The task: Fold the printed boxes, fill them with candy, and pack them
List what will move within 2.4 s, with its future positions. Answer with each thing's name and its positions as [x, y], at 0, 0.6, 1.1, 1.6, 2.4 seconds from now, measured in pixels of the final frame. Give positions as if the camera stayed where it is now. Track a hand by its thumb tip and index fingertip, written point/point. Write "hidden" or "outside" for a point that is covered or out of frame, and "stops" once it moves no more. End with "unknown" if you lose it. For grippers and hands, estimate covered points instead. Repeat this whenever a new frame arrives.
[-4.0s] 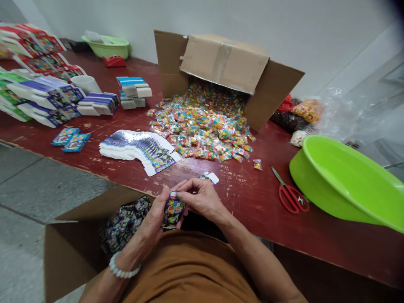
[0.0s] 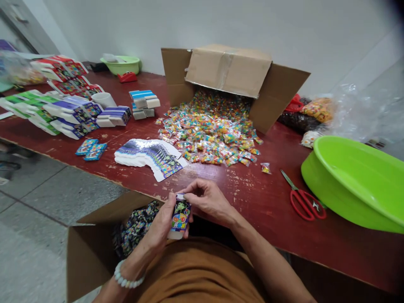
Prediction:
purple printed candy box: [180, 216] [180, 217] [183, 224] [180, 219] [176, 211]
small clear packet of colorful candy: [266, 168] [266, 168] [246, 172] [223, 177] [184, 200]
left hand: [176, 192]/[190, 207] [178, 193]/[189, 191] [189, 212]/[187, 207] unknown
right hand: [185, 195]/[186, 196] [184, 197]/[182, 201] [243, 168]/[243, 160] [225, 180]/[220, 177] [186, 200]/[180, 188]

